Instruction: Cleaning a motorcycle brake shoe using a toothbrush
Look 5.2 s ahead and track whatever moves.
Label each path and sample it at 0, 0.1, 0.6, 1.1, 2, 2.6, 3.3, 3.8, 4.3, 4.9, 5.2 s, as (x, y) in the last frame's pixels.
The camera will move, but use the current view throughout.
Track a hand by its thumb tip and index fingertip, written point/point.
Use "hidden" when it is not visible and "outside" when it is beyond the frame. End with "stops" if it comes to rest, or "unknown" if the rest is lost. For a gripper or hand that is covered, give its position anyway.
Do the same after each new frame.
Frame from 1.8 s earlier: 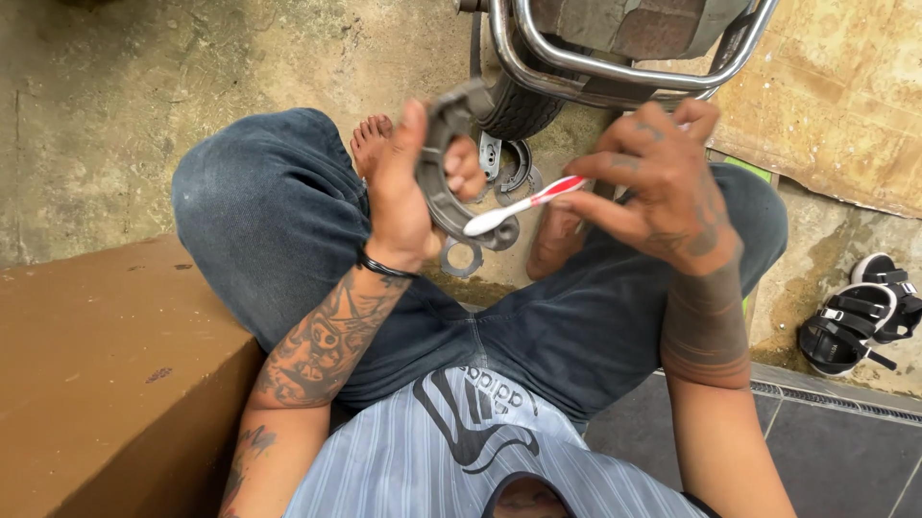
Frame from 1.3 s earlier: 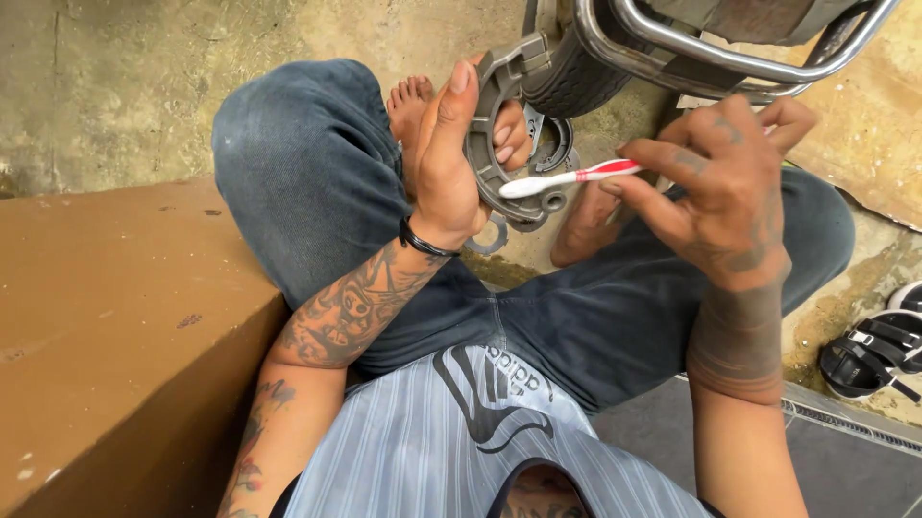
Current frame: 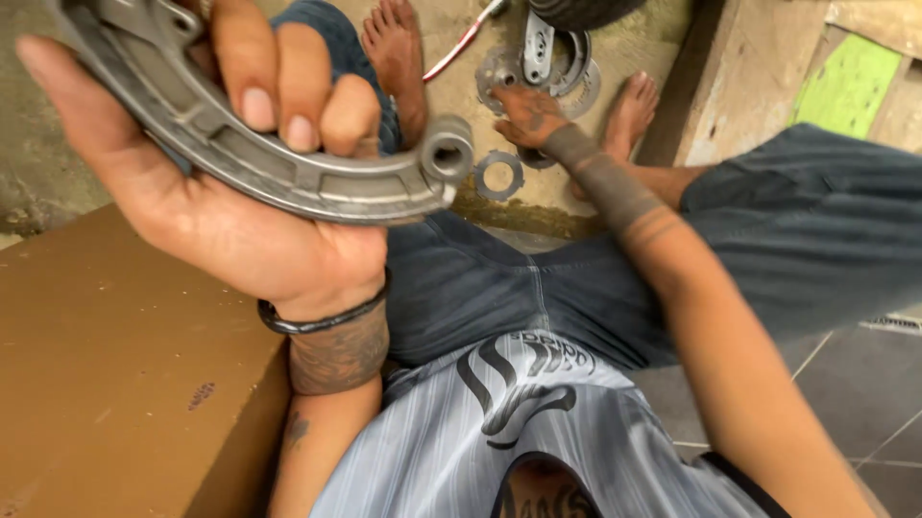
curved metal brake shoe: (223, 144) (194, 128) (184, 78) (435, 172) (646, 147) (601, 141) (587, 111) (596, 108) (604, 134) (600, 116) (609, 119)
red and white toothbrush: (464, 42) (464, 42) (444, 16) (670, 278) outside outside outside outside outside hidden hidden
left hand: (41, 83)/(221, 122) (22, 58)/(170, 36) outside (352, 85)/(425, 123) (660, 91)/(713, 104) (574, 107)/(620, 134) (549, 81)/(606, 99) (571, 65)/(619, 78) (579, 117)/(609, 114) (571, 105)/(610, 100) (581, 112)/(600, 110)
right hand: (494, 124)/(490, 91) (458, 84)/(465, 56) (441, 46)/(450, 54) (661, 183)/(636, 206) (763, 226)/(824, 186) (758, 227)/(779, 141) (730, 216)/(757, 145) (734, 202)/(747, 131) (747, 220)/(747, 157) (754, 187)/(783, 111) (759, 139)/(816, 79)

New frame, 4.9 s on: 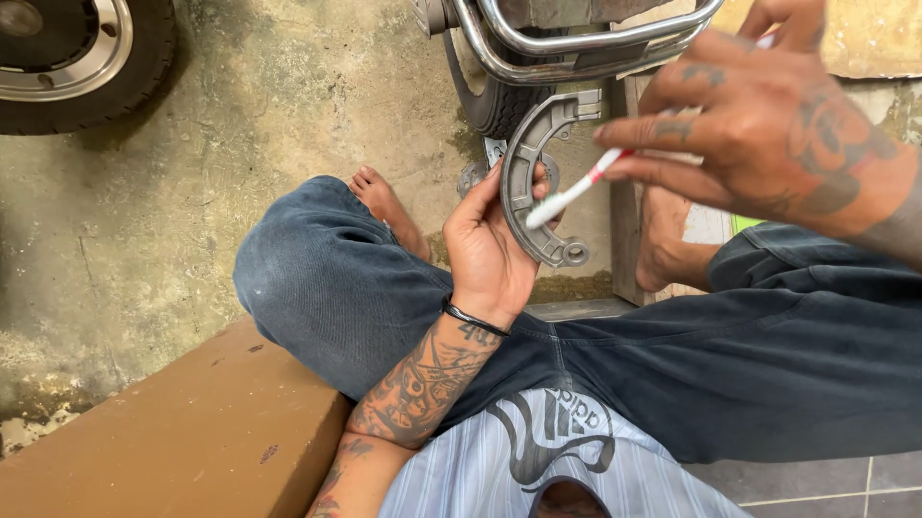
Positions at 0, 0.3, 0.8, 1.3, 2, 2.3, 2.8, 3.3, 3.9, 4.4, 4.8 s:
curved metal brake shoe: (519, 173) (523, 172) (525, 182) (527, 182) (532, 185) (529, 189) (514, 196) (520, 203) (514, 199) stops
red and white toothbrush: (631, 145) (643, 124) (637, 139) (654, 106) (668, 107) (678, 101) (683, 86) (700, 67) (693, 64) (676, 82) (689, 67)
left hand: (497, 172)/(521, 161) (503, 173)/(514, 168) (501, 184)/(517, 165) (504, 183)/(517, 169) (510, 184)/(528, 169) (506, 194)/(525, 181) (498, 161)/(533, 190) (508, 159)/(556, 195) (499, 159)/(558, 169) (500, 158)/(529, 202) (497, 158)/(551, 178)
right hand: (612, 177)/(604, 129) (594, 147)/(610, 107) (602, 164)/(615, 124) (605, 136)/(623, 85) (621, 133)/(637, 86) (634, 131)/(640, 87) (626, 112)/(646, 71) (643, 93)/(663, 51) (644, 97)/(660, 49) (635, 112)/(645, 65) (643, 96)/(662, 48)

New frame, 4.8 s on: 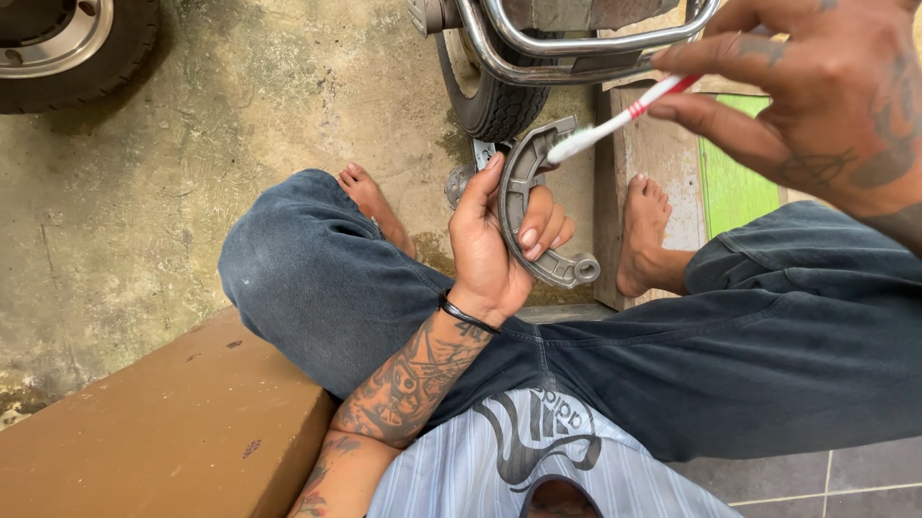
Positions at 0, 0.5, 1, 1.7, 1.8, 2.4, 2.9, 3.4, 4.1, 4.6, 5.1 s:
red and white toothbrush: (689, 79) (685, 79) (671, 105) (676, 82) (669, 101) (663, 107) (665, 101) (686, 75) (700, 92) (703, 83) (714, 75)
left hand: (501, 158)/(555, 179) (505, 161)/(581, 165) (510, 163)/(546, 205) (508, 162)/(575, 166) (511, 166)/(535, 213) (510, 168)/(554, 195) (511, 168)/(551, 204) (510, 167)/(573, 168) (517, 168)/(529, 230) (520, 172)/(580, 172) (521, 171)/(580, 166)
right hand: (645, 104)/(663, 59) (642, 102)/(656, 55) (629, 127)/(640, 87) (634, 102)/(652, 58) (627, 118)/(641, 77) (624, 124)/(635, 90) (621, 124)/(639, 78) (642, 89)/(665, 59) (652, 113)/(676, 75) (658, 98)/(680, 65) (671, 93)/(694, 56)

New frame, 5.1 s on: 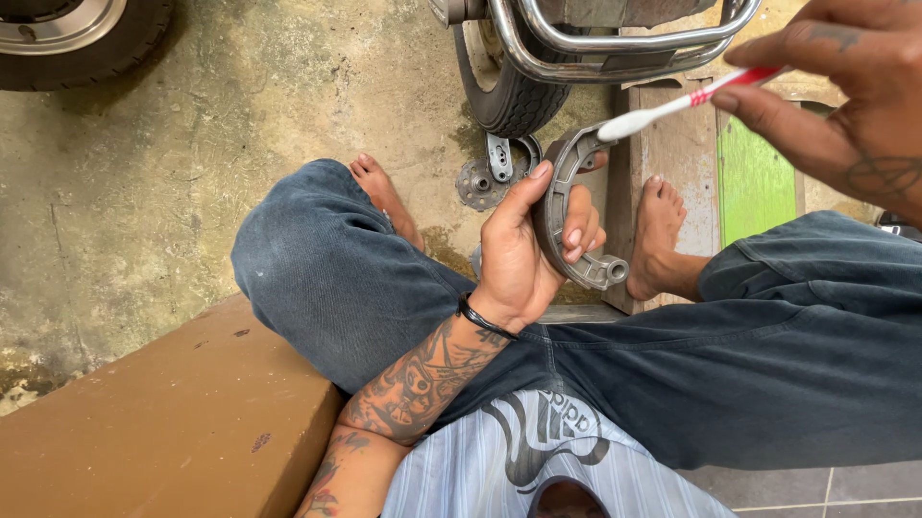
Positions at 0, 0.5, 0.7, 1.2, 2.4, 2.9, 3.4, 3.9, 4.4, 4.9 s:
curved metal brake shoe: (550, 203) (550, 202) (551, 203) (551, 202) (538, 204) (540, 203) (539, 202) (544, 206) (585, 202) (603, 195)
left hand: (546, 167)/(608, 164) (546, 167)/(609, 166) (548, 168)/(608, 176) (547, 168)/(609, 171) (528, 166)/(597, 167) (529, 167)/(599, 165) (528, 166)/(595, 165) (533, 168)/(605, 168) (578, 203)/(602, 186) (601, 204)/(608, 165)
right hand: (709, 91)/(735, 53) (708, 88)/(734, 57) (694, 100)/(730, 63) (693, 103)/(725, 64) (701, 98)/(732, 68) (711, 98)/(747, 59) (700, 98)/(739, 66) (710, 78)/(751, 46) (720, 73)/(753, 58) (718, 79)/(755, 56)

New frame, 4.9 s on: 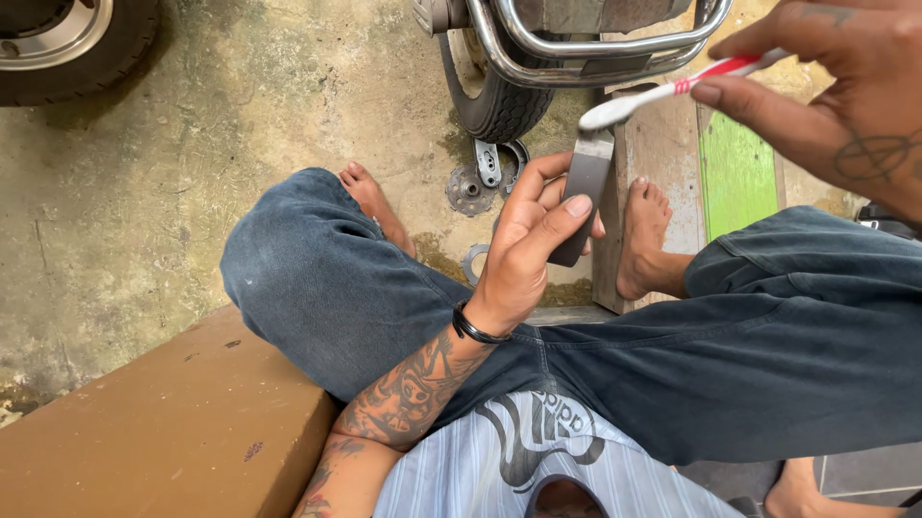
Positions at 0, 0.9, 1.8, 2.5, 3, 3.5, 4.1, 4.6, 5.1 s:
curved metal brake shoe: (582, 196) (593, 190) (587, 207) (572, 205) (570, 211) (567, 205) (556, 207) stops
red and white toothbrush: (728, 68) (711, 91) (721, 79) (709, 80) (695, 105) (702, 79) (690, 98) (685, 101) (680, 103)
left hand: (580, 205)/(587, 168) (591, 209)/(588, 169) (589, 205)/(598, 185) (577, 193)/(587, 189) (575, 192)/(585, 189) (567, 190)/(598, 174) (539, 188)/(582, 177) (534, 182)/(580, 175) (531, 181)/(572, 180)
right hand: (686, 83)/(720, 61) (674, 108)/(693, 84) (687, 97)/(703, 75) (672, 96)/(692, 74) (664, 118)/(681, 93) (675, 112)/(684, 87) (673, 117)/(678, 84) unknown

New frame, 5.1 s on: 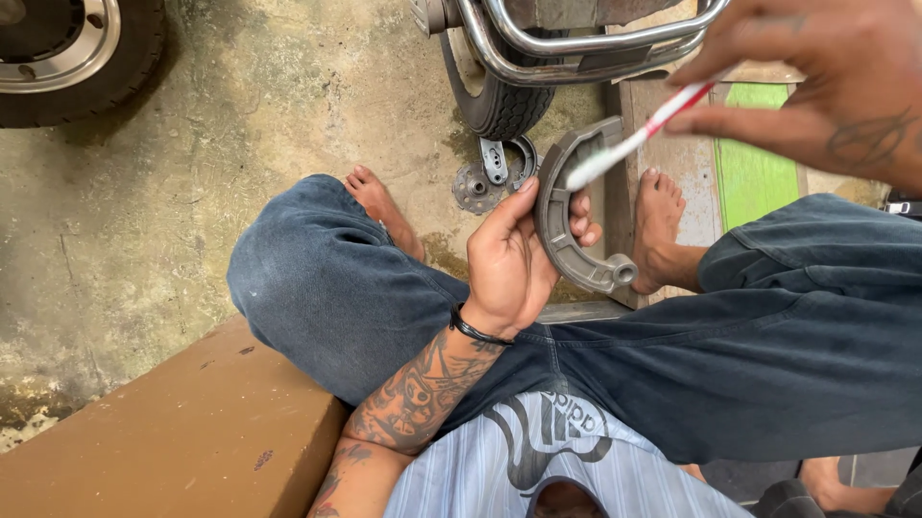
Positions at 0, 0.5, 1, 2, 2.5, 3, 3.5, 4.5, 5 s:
curved metal brake shoe: (553, 209) (550, 204) (549, 206) (512, 172) (497, 169) (477, 190) (602, 263) (512, 180) (454, 122)
red and white toothbrush: (681, 99) (679, 108) (671, 108) (642, 227) (602, 222) (596, 254) (657, 363) (592, 224) (655, 112)
left hand: (531, 184)/(572, 182) (528, 181)/(568, 179) (534, 181)/(568, 183) (538, 163)/(541, 146) (516, 159)/(517, 135) (511, 177)/(512, 141) (657, 306)/(639, 248) (501, 141)/(532, 146) (440, 113)/(466, 79)
right hand: (663, 127)/(676, 85) (661, 138)/(677, 82) (659, 146)/(667, 104) (883, 319)/(904, 275) (735, 417)/(739, 412) (737, 451)/(732, 473) (656, 417)/(701, 350) (596, 231)/(578, 211) (670, 114)/(629, 95)

